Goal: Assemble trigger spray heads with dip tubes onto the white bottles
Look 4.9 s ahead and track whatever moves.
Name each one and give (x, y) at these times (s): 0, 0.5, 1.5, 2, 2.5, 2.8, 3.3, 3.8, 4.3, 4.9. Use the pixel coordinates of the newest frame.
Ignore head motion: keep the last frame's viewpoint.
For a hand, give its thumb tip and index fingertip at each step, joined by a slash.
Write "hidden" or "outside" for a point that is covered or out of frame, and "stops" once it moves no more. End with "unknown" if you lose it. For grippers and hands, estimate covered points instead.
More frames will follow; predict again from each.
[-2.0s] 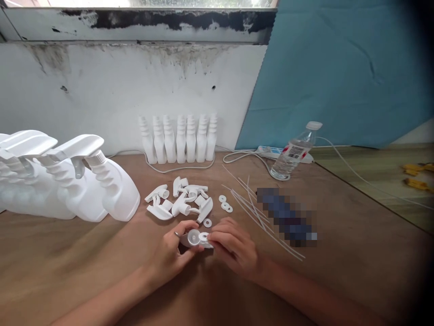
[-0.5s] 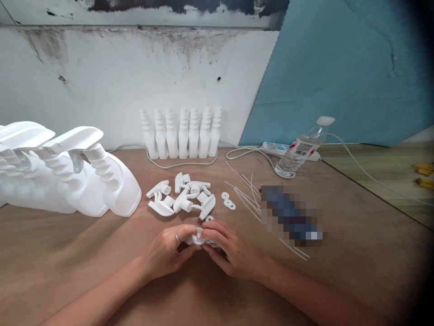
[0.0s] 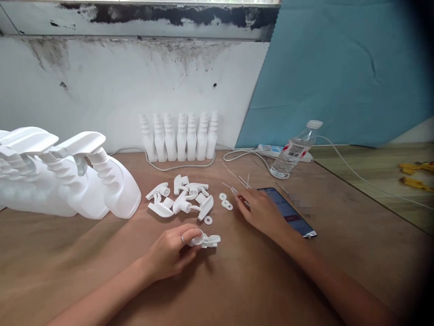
thin dip tube: hidden hidden (273, 192) (240, 181) (226, 182) (217, 196) (212, 195) (199, 219) stops
left hand: (195, 247)/(203, 239) (194, 248)/(200, 239) (197, 247)/(196, 234) (197, 250)/(198, 243) (197, 249)/(196, 227) (198, 248)/(200, 230) (198, 248)/(201, 228) (200, 248)/(195, 242) (199, 246)/(194, 243) (201, 249)/(201, 238)
right hand: (239, 200)/(238, 202) (248, 196)/(248, 200) (282, 186)/(287, 184) (236, 198)/(236, 207) (208, 218)/(203, 230) (204, 222)/(200, 233) (201, 224)/(198, 233) (197, 230)/(191, 238) (200, 234)/(191, 239) (207, 145)/(211, 142)

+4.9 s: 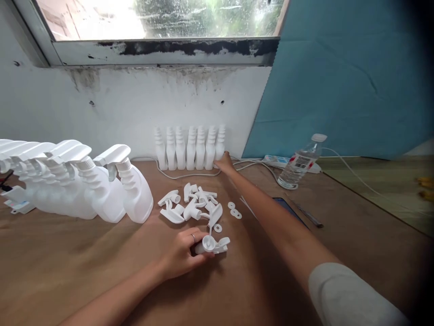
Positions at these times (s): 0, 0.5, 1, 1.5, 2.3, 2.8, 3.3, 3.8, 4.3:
white trigger spray head: (213, 245) (209, 239) (154, 157) (160, 148) (200, 152) (197, 164) (228, 186) (247, 208) (249, 210)
white plastic bottle: (220, 146) (228, 143) (302, 287) (324, 314) (223, 231) (211, 227) (231, 255) hidden hidden
thin dip tube: (211, 226) (213, 206) (217, 177) (218, 184) hidden hidden hidden hidden hidden
left hand: (213, 254)/(213, 244) (209, 249)/(210, 236) (164, 164)/(163, 146) (163, 155)/(165, 137) (192, 176)/(208, 163) (195, 183)/(196, 154) (215, 205)/(230, 176) (222, 206)/(249, 201) (220, 207)/(249, 203)
right hand: (216, 155)/(219, 152) (229, 160)/(230, 155) (328, 275)/(303, 260) (365, 322)/(331, 295) (250, 240)/(236, 221) (233, 241)/(223, 222) (235, 225)/(219, 204) (216, 230)/(206, 226) (222, 228)/(205, 231)

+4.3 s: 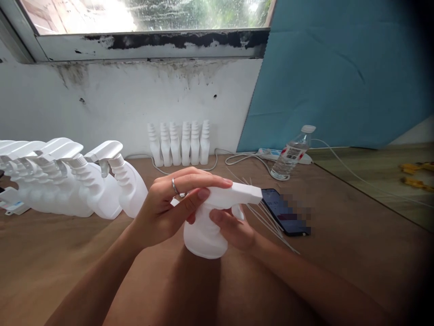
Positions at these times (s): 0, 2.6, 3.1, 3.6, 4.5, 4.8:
white trigger spray head: (231, 195) (227, 204) (222, 193) (165, 196) (111, 150) (118, 158)
white plastic bottle: (206, 233) (205, 245) (206, 239) (180, 238) (141, 185) (140, 190)
left hand: (205, 194)/(230, 188) (205, 204)/(226, 180) (196, 255)/(201, 210) (179, 266)/(173, 223) (151, 200)/(137, 186) (149, 203)/(136, 188)

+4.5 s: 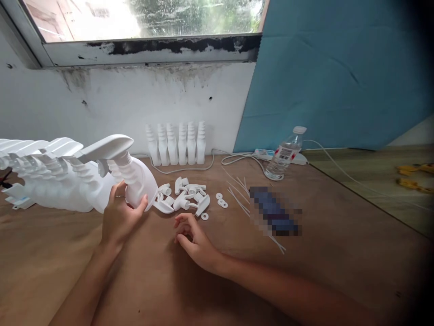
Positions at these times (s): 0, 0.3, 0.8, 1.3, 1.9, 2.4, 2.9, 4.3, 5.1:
white trigger spray head: (108, 149) (115, 156) (105, 156) (98, 152) stops
white plastic bottle: (136, 182) (135, 187) (130, 189) stops
white trigger spray head: (202, 206) (202, 206) (202, 206) (202, 206) (202, 206) (202, 206) (206, 205) (195, 213) (199, 210)
left hand: (145, 196)/(132, 183) (143, 199)/(131, 185) (138, 200)/(124, 187) (134, 198)/(120, 184) (134, 199)/(111, 180) (161, 204)/(159, 196) (202, 205)/(198, 198) (195, 217)/(203, 210) (196, 219)/(204, 213)
right hand: (181, 238)/(177, 224) (180, 236)/(176, 224) (181, 238)/(176, 226) (180, 237)/(176, 226) (181, 237)/(177, 227) (213, 222)/(200, 217) (209, 221)/(206, 224) (206, 215)/(199, 209) (204, 213)/(199, 211)

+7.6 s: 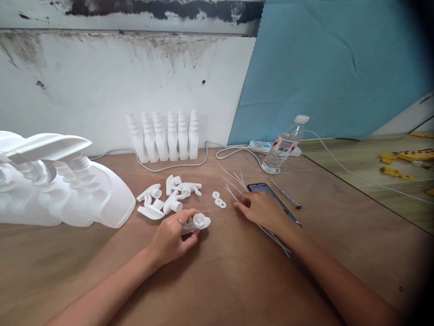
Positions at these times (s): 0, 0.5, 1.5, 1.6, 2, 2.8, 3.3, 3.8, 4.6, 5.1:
white trigger spray head: (197, 223) (197, 223) (198, 223) (198, 224) (198, 223) (197, 224) (195, 225) (195, 224) (201, 224) (248, 185)
white plastic bottle: (138, 139) (138, 139) (138, 139) (138, 139) (138, 139) (138, 139) (138, 139) (138, 139) (134, 137) (147, 138)
thin dip tube: (234, 196) (234, 200) (226, 208) (236, 207) (212, 195) (217, 188) (190, 188) (203, 182) (191, 172) (222, 119)
left hand: (195, 229)/(199, 213) (195, 230)/(200, 213) (195, 230)/(201, 213) (195, 231)/(201, 213) (196, 231)/(202, 213) (195, 231)/(203, 212) (196, 232)/(200, 220) (189, 221)/(193, 209) (144, 149)/(138, 149) (150, 153)/(140, 144)
right hand: (237, 202)/(246, 209) (242, 206)/(243, 210) (227, 211)/(220, 211) (232, 212)/(224, 209) (215, 214)/(214, 222) (204, 213)/(204, 220) (197, 216)/(186, 216) (203, 216)/(200, 225) (198, 224)/(201, 219) (244, 182)/(246, 168)

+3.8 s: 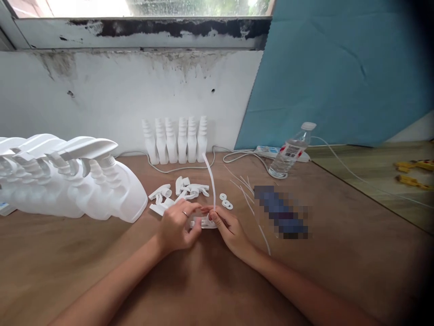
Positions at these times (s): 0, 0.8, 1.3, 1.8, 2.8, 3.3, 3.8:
white trigger spray head: (205, 222) (210, 222) (255, 186) (431, 181) (285, 140) (233, 151) (223, 162)
white plastic bottle: (150, 143) (148, 141) (162, 142) (178, 147) (223, 187) (218, 198) (214, 205)
thin dip tube: (213, 184) (201, 174) (232, 127) (285, 134) hidden hidden hidden
left hand: (199, 219)/(203, 208) (156, 152)/(151, 152) (164, 156)/(156, 147) (168, 155)/(164, 149) (204, 203)/(202, 192) (203, 215)/(210, 200) (212, 161)/(212, 151)
right hand: (212, 214)/(209, 223) (208, 222)/(210, 218) (252, 184)/(254, 172) (395, 145)/(390, 143) (277, 156)/(268, 145) (233, 163)/(230, 152) (220, 178)/(208, 172)

